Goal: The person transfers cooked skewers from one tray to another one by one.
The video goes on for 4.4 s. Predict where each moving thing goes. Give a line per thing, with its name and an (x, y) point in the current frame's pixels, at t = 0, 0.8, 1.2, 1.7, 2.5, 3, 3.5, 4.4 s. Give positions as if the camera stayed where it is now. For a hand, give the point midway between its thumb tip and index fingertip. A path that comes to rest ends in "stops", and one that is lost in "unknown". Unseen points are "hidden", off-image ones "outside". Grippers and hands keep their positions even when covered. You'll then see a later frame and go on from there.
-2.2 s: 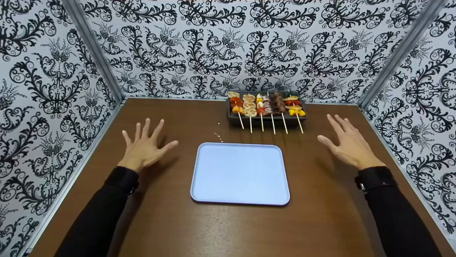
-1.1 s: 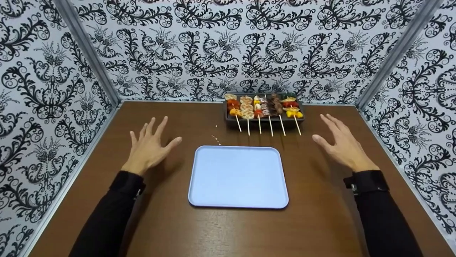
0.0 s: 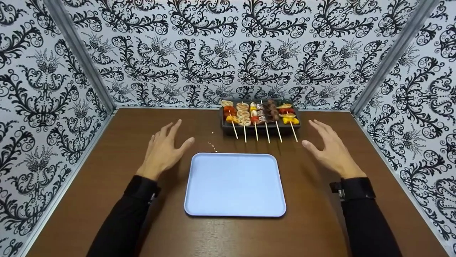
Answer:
left hand: (187, 132) (199, 130) (204, 131) (209, 132) (213, 136) (214, 138) (216, 143) (220, 149)
right hand: (308, 134) (304, 134) (303, 133) (301, 133) (298, 132) (297, 130) stops

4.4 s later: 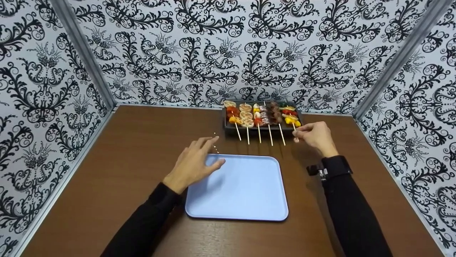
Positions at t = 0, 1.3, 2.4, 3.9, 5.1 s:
mixed pepper skewer: (291, 116) (292, 119) (300, 117) (300, 126) (288, 144)
left hand: (222, 150) (224, 157) (208, 154) (189, 158) (192, 168)
right hand: (297, 134) (301, 138) (306, 138) (309, 153) (302, 175)

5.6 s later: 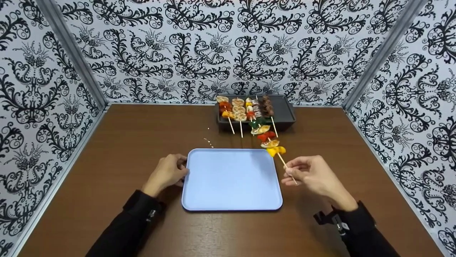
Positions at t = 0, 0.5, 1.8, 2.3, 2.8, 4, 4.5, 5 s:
mixed pepper skewer: (269, 143) (255, 149) (217, 168) (212, 171) (207, 175) (198, 178) stops
right hand: (287, 173) (275, 180) (239, 191) (229, 197) (216, 204) (205, 199) (217, 177) (229, 159)

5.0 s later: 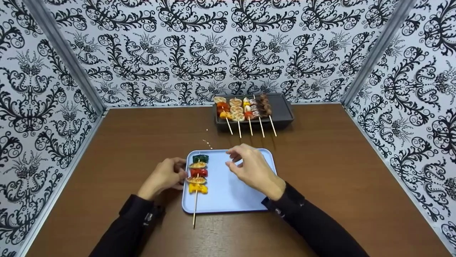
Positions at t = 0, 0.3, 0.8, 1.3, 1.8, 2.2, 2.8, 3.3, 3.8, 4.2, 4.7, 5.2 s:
right hand: (228, 160) (234, 150) (247, 137) (261, 129) (269, 126) (270, 126) (276, 129) (278, 130) (278, 131) (277, 134) (280, 135) (283, 133)

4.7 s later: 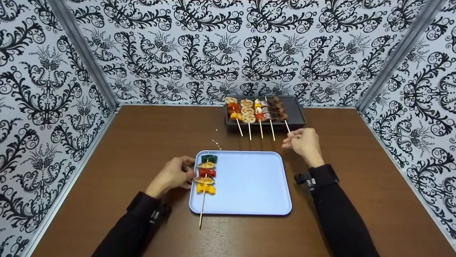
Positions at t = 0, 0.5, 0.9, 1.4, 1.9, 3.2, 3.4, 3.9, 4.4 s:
brown meatball skewer: (281, 111) (283, 112) (286, 111) (287, 110) (289, 109) (268, 122) (261, 125) (246, 135) (238, 149)
right hand: (291, 138) (294, 137) (296, 137) (297, 138) (298, 136) (284, 153) (279, 157) (268, 169) (262, 179)

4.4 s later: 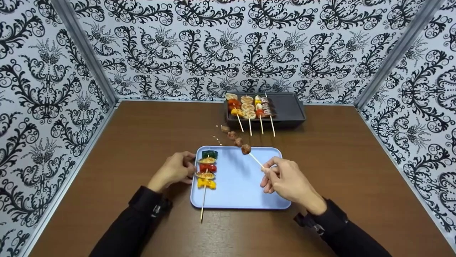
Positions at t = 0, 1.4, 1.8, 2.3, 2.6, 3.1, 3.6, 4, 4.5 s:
brown meatball skewer: (239, 143) (233, 167) (228, 169) (223, 172) stops
right hand: (263, 174) (251, 198) (237, 204) (226, 210) (222, 212) (218, 213) (218, 213) (221, 210) (227, 192)

